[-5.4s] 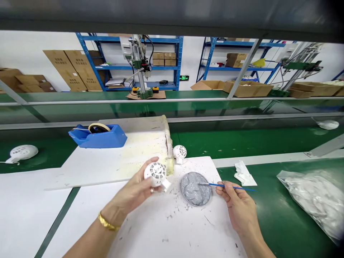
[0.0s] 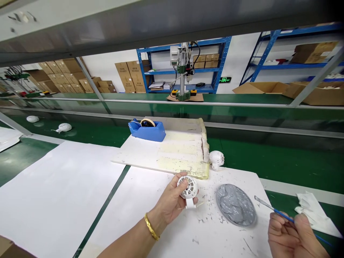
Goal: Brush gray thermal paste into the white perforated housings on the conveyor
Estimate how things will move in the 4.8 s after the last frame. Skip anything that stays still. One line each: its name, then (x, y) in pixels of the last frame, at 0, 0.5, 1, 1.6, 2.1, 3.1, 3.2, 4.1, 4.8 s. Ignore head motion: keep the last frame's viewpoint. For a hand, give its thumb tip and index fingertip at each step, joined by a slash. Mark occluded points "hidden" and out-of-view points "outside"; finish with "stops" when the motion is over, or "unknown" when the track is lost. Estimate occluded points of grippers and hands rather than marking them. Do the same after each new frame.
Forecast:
thin blue paintbrush: (293, 221) (293, 221) (301, 226) (284, 214) (284, 211) (287, 218) (290, 218) (278, 221) (299, 235)
white perforated housing: (188, 188) (138, 150) (123, 133) (131, 120) stops
white perforated housing: (216, 158) (216, 158) (216, 158) (211, 153) (206, 147) (205, 189) (206, 190) (220, 201) (217, 201)
left hand: (187, 178)/(187, 174) (135, 145)/(133, 142) (127, 129)/(122, 123) (229, 165)/(229, 156) (210, 144)/(207, 139) (199, 173)/(206, 175) (203, 177)/(207, 176) (238, 223)/(227, 192) (235, 224)/(225, 192)
right hand: (291, 214)/(291, 217) (298, 217)/(291, 219) (292, 216)/(283, 215) (282, 206)/(276, 208) (287, 205)/(280, 209) (291, 211)/(286, 214) (292, 210)/(287, 214) (278, 214)/(273, 218) (279, 223)/(276, 226)

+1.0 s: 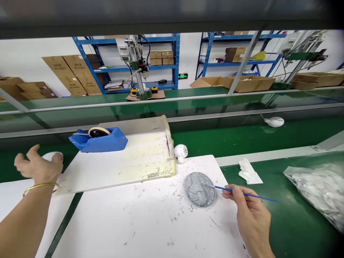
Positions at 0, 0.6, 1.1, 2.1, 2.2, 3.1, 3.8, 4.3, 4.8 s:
thin blue paintbrush: (242, 193) (232, 186) (232, 185) (235, 189) (236, 188) (227, 198) (238, 207) (237, 194) (217, 212)
white perforated housing: (52, 158) (33, 145) stops
white perforated housing: (181, 152) (173, 150) (165, 148) (171, 191) (172, 191) (185, 198) (183, 199) (184, 199) (188, 198)
left hand: (66, 150)/(54, 144) (192, 158)/(191, 149) (168, 144)/(167, 139) (162, 177)/(171, 176) (167, 180)/(172, 177) (200, 215)/(190, 186) (198, 217)/(188, 187) (197, 220)/(188, 185) (204, 221)/(189, 186)
right hand: (236, 188)/(232, 188) (230, 182)/(227, 183) (233, 179)/(230, 183) (236, 183)/(234, 185) (236, 181)/(234, 185) (226, 192)/(224, 196) (226, 202)/(225, 205) (248, 188)/(236, 191) (204, 218)/(207, 217)

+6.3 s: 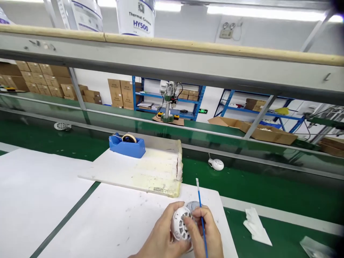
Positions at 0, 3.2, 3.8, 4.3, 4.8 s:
thin blue paintbrush: (202, 217) outside outside outside outside
left hand: (193, 240)/(187, 207) outside unknown
right hand: (189, 217)/(192, 218) outside outside outside outside

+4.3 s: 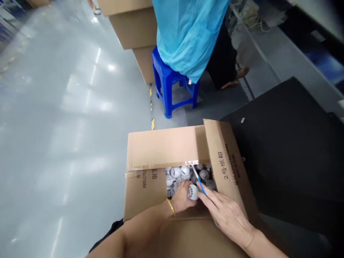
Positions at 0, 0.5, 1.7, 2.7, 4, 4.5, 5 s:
thin blue paintbrush: (202, 186) (239, 208) (263, 192) (266, 190) (268, 188) (285, 189) (280, 191)
white perforated housing: hidden (184, 192) (214, 163) (211, 155) (199, 182) hidden hidden
cardboard box of housings: (188, 188) (194, 199) (202, 194) (200, 192) (201, 192) (198, 197) (195, 188)
right hand: (213, 203)/(197, 193) (238, 218)/(229, 201) (259, 202)/(252, 183) (262, 200)/(252, 182) (269, 204)/(255, 183) (282, 204)/(271, 185) (272, 202)/(267, 183)

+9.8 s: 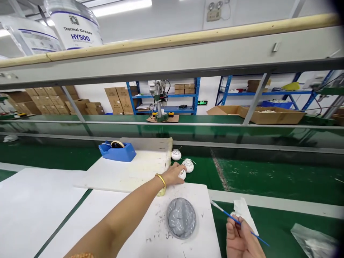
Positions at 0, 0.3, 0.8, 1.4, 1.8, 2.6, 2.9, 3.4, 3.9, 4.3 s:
thin blue paintbrush: (238, 223) (244, 228) (231, 235) (215, 223) (212, 220) (213, 216) (214, 216) (213, 219) (214, 220) (194, 235)
white perforated housing: (182, 174) (166, 170) (133, 203) (142, 225) (146, 222) (145, 220) (145, 220) (145, 220) (147, 217) (150, 222)
left hand: (187, 180)/(186, 169) (162, 161)/(167, 158) (125, 205)/(135, 191) (141, 214)/(144, 215) (144, 209)/(148, 210) (146, 209)/(146, 212) (146, 211)/(146, 210) (143, 215)/(146, 209) (143, 225)/(149, 206) (148, 236)/(154, 208)
right hand: (242, 218)/(239, 218) (246, 222)/(244, 221) (234, 233)/(233, 233) (209, 223)/(209, 218) (208, 218)/(208, 216) (211, 211)/(213, 213) (213, 212)/(215, 213) (208, 214)/(211, 214) (216, 216)/(215, 219) (195, 229)/(195, 234)

